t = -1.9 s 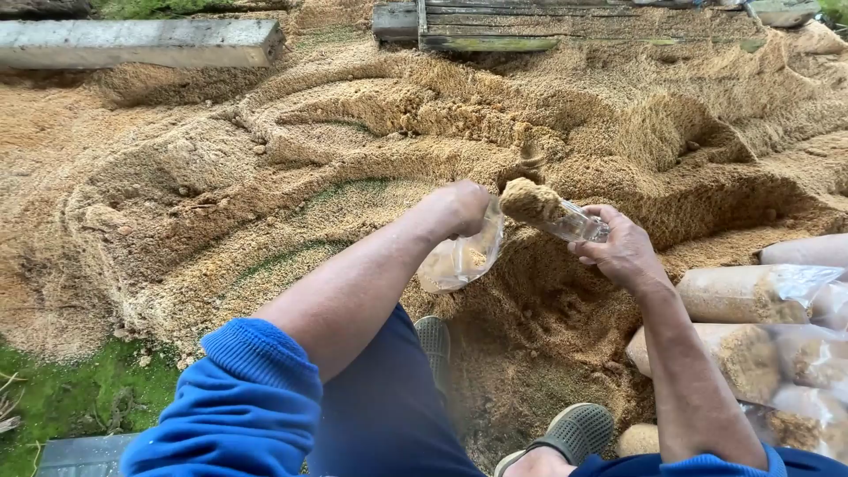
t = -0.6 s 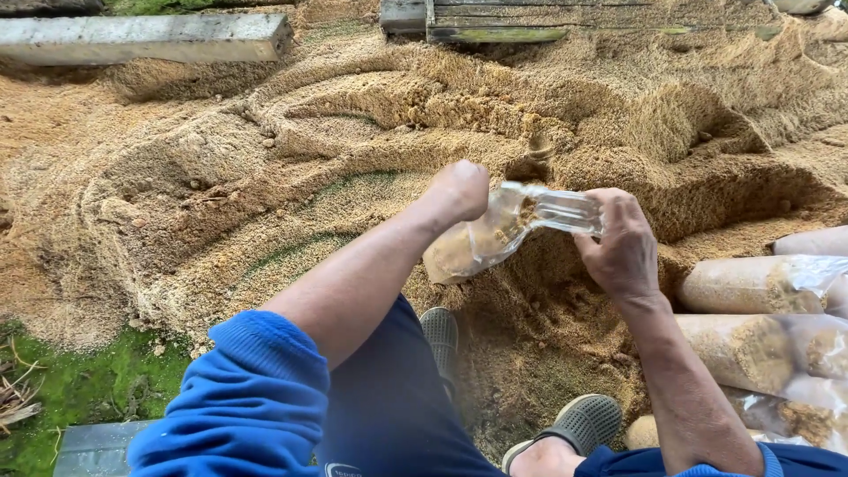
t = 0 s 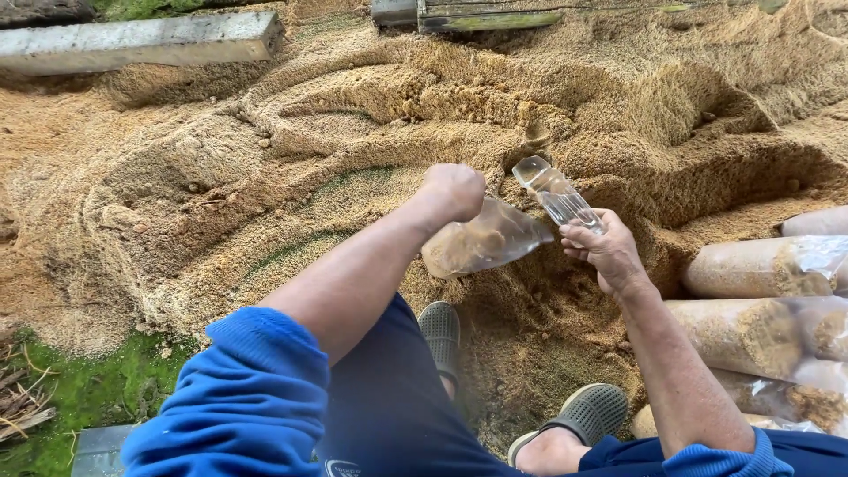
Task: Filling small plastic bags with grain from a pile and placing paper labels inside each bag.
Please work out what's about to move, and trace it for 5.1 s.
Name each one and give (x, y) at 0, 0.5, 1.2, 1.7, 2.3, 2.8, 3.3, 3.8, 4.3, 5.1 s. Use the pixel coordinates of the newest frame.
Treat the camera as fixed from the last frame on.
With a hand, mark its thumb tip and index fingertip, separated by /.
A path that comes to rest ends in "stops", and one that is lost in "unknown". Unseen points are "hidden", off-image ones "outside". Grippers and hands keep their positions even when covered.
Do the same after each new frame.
clear plastic bag of grain: (481, 238) (448, 226) (437, 229) (439, 230) (435, 228) (442, 229) (447, 233) (446, 228) (445, 226) (458, 228)
clear plastic bottle scoop: (558, 197) (564, 235) (603, 327) (581, 291) (535, 298) (571, 294) (571, 336) (537, 294) (551, 273) (550, 207)
left hand: (472, 196)/(469, 201) (417, 196)/(413, 202) (426, 177)/(420, 183) (423, 183)/(420, 184) (433, 190)/(426, 196) (434, 190)/(426, 183) (433, 187)/(433, 187) (444, 201)/(435, 199) (421, 218)/(420, 212) (441, 203)/(445, 203)
right hand: (563, 227)/(584, 214) (568, 259)/(590, 251) (609, 324)/(624, 331) (582, 289)/(599, 295) (538, 289)/(550, 303) (579, 302)/(590, 304) (595, 359)/(598, 365) (542, 320)/(544, 309) (562, 310)/(567, 288) (576, 244)/(562, 211)

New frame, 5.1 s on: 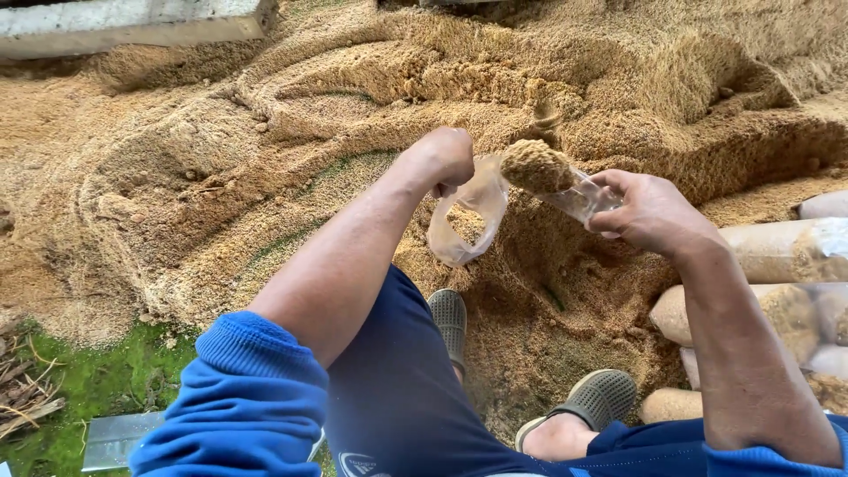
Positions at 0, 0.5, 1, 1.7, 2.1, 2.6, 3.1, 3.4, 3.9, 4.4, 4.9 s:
clear plastic bottle scoop: (567, 188) (502, 203) (572, 185) (557, 324) (531, 303) (526, 279) (556, 242) (575, 200) (522, 192) (523, 185) (601, 297)
left hand: (450, 186)/(454, 186) (460, 166)/(457, 187) (449, 160)/(445, 179) (434, 177)/(436, 180) (432, 176)/(437, 168) (439, 176)/(440, 173) (443, 198)/(441, 196) (447, 191)/(444, 193) (458, 176)/(458, 187) (453, 177)/(453, 188) (452, 177)/(450, 190)
right hand: (595, 227)/(579, 192) (541, 215)/(537, 198) (609, 215)/(620, 183) (586, 348)/(583, 346) (534, 321)/(540, 315) (537, 310)/(539, 292) (567, 280)/(574, 254) (582, 236)/(596, 207) (559, 216)/(561, 188) (573, 201)/(557, 179) (629, 322)/(632, 313)

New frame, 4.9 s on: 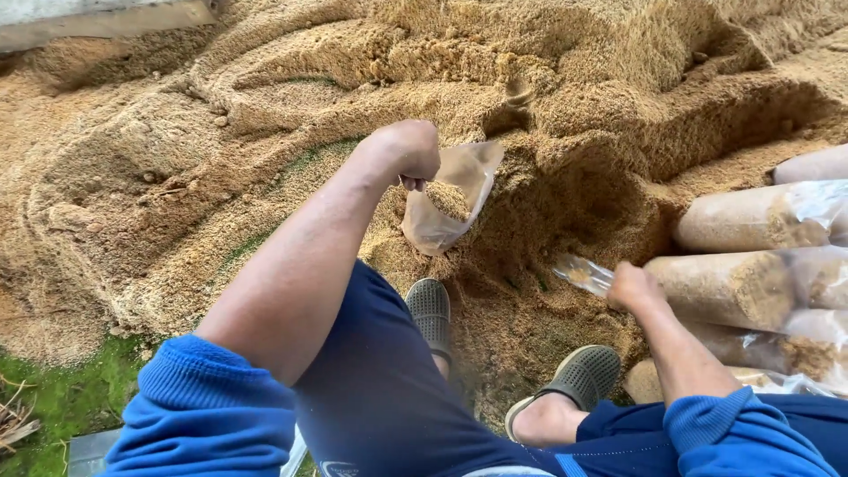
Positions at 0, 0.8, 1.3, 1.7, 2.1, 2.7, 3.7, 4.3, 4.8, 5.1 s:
clear plastic bottle scoop: (583, 274) (537, 246) (545, 235) (565, 196) (549, 150) (527, 156) (546, 223) (555, 198) (565, 146) (500, 167)
left hand: (422, 165)/(421, 178) (424, 172)/(421, 181) (428, 176)/(427, 180) (428, 174)/(428, 179) (430, 167)/(432, 176) (432, 158)/(430, 173) (436, 155)/(425, 159) (432, 179)/(422, 181) (433, 163)/(423, 183) (438, 162)/(428, 187)
right hand: (612, 298)/(615, 289) (547, 261)/(549, 248) (554, 266)/(556, 242) (575, 237)/(583, 205) (564, 181)/(578, 142) (570, 174)/(566, 155) (559, 236)/(559, 220) (565, 234)/(574, 204) (589, 179)/(588, 137) (549, 183)/(531, 155)

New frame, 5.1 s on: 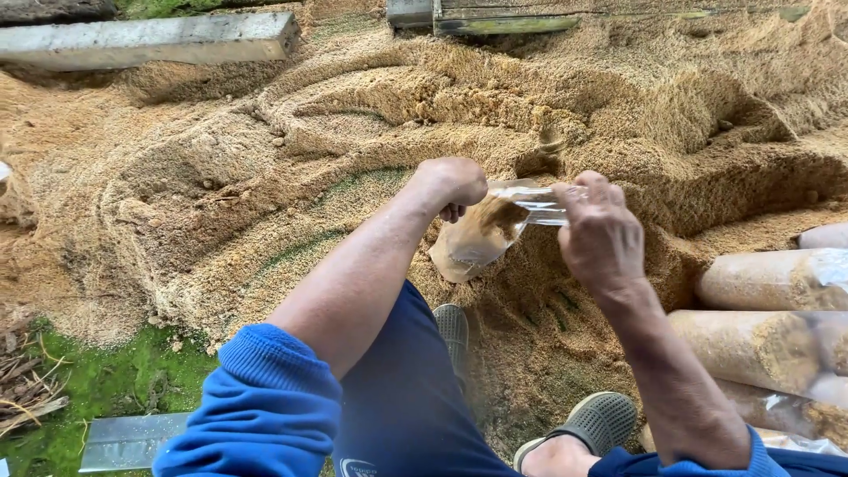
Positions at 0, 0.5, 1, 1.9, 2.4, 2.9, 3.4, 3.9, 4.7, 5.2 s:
clear plastic bag of grain: (477, 236) (478, 234) (485, 250) (501, 239) (500, 227) (493, 234) (486, 234) (478, 239) (487, 236) (468, 230)
clear plastic bottle scoop: (533, 204) (560, 193) (612, 263) (585, 269) (561, 262) (569, 254) (610, 201) (526, 209) (576, 288) (547, 287)
left hand: (476, 194)/(464, 215) (470, 187)/(461, 195) (517, 205)/(521, 215) (518, 242)/(550, 238) (504, 211)/(488, 186) (477, 199)/(472, 204) (471, 192)/(470, 198) (474, 189)/(473, 196) (466, 189)/(468, 192) (426, 183)/(423, 184)
right hand: (577, 223)/(562, 196) (606, 210)/(598, 196) (626, 293)/(636, 276) (605, 290)/(600, 270) (574, 279)/(570, 260) (576, 288)/(582, 263) (625, 235)/(633, 197) (573, 220)/(546, 197) (605, 311)/(606, 299) (561, 304)/(564, 290)

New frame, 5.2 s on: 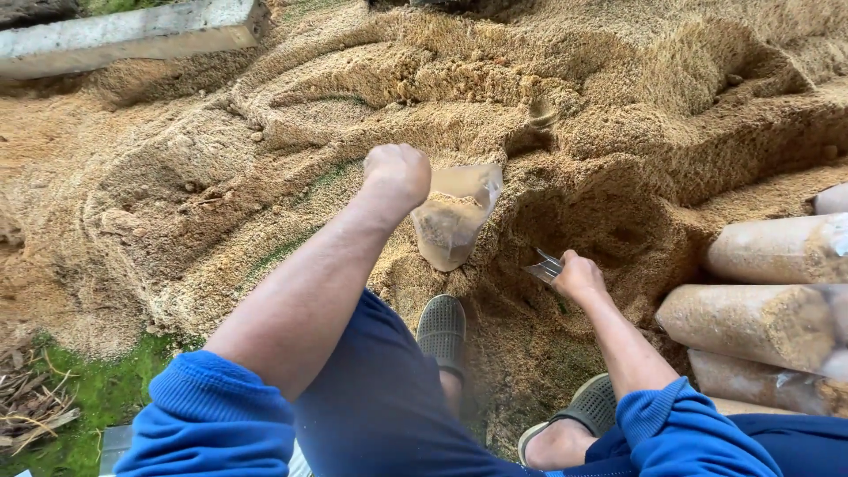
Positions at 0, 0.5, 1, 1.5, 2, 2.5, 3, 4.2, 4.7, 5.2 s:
clear plastic bottle scoop: (543, 266) (529, 258) (562, 223) (557, 186) (506, 193) (573, 191) (575, 276) (576, 206) (534, 186) (506, 194)
left hand: (406, 170)/(403, 171) (451, 184)/(431, 181) (446, 184)/(434, 187) (445, 177)/(441, 191) (448, 176)/(439, 187) (447, 179)/(436, 184) (454, 178)/(439, 182) (457, 178)/(447, 193) (450, 170)/(443, 185) (447, 176)/(441, 191)
right hand: (558, 283)/(562, 268) (538, 284)/(544, 262) (575, 258)/(587, 229) (583, 216)/(579, 172) (550, 204)/(525, 186) (592, 225)/(601, 206) (593, 295)/(587, 285) (582, 243)/(590, 213) (569, 214)/(562, 173) (550, 200)/(520, 183)

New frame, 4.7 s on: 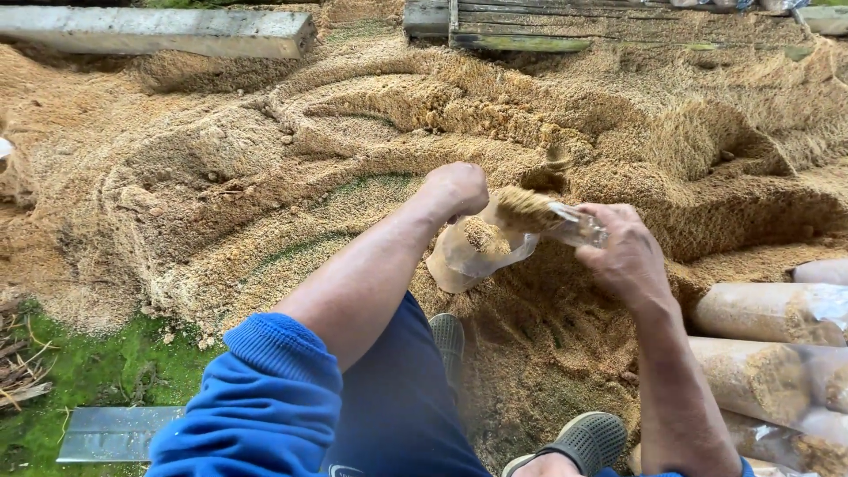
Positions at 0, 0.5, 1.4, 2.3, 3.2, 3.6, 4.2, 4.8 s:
clear plastic bottle scoop: (556, 221) (532, 224) (546, 325) (543, 277) (586, 225) (541, 228) (512, 248) (590, 301)
left hand: (478, 196)/(469, 210) (474, 201)/(466, 215) (471, 216)/(467, 222) (462, 214)/(455, 222) (474, 205)/(468, 222) (477, 199)/(471, 217) (476, 199)/(470, 213) (455, 189)/(453, 191)
right hand: (586, 251)/(583, 213) (570, 236)/(548, 216) (559, 355)/(566, 343) (544, 308)/(555, 293) (587, 256)/(600, 225) (584, 244)/(577, 215) (562, 255)/(542, 234) (591, 323)/(610, 316)

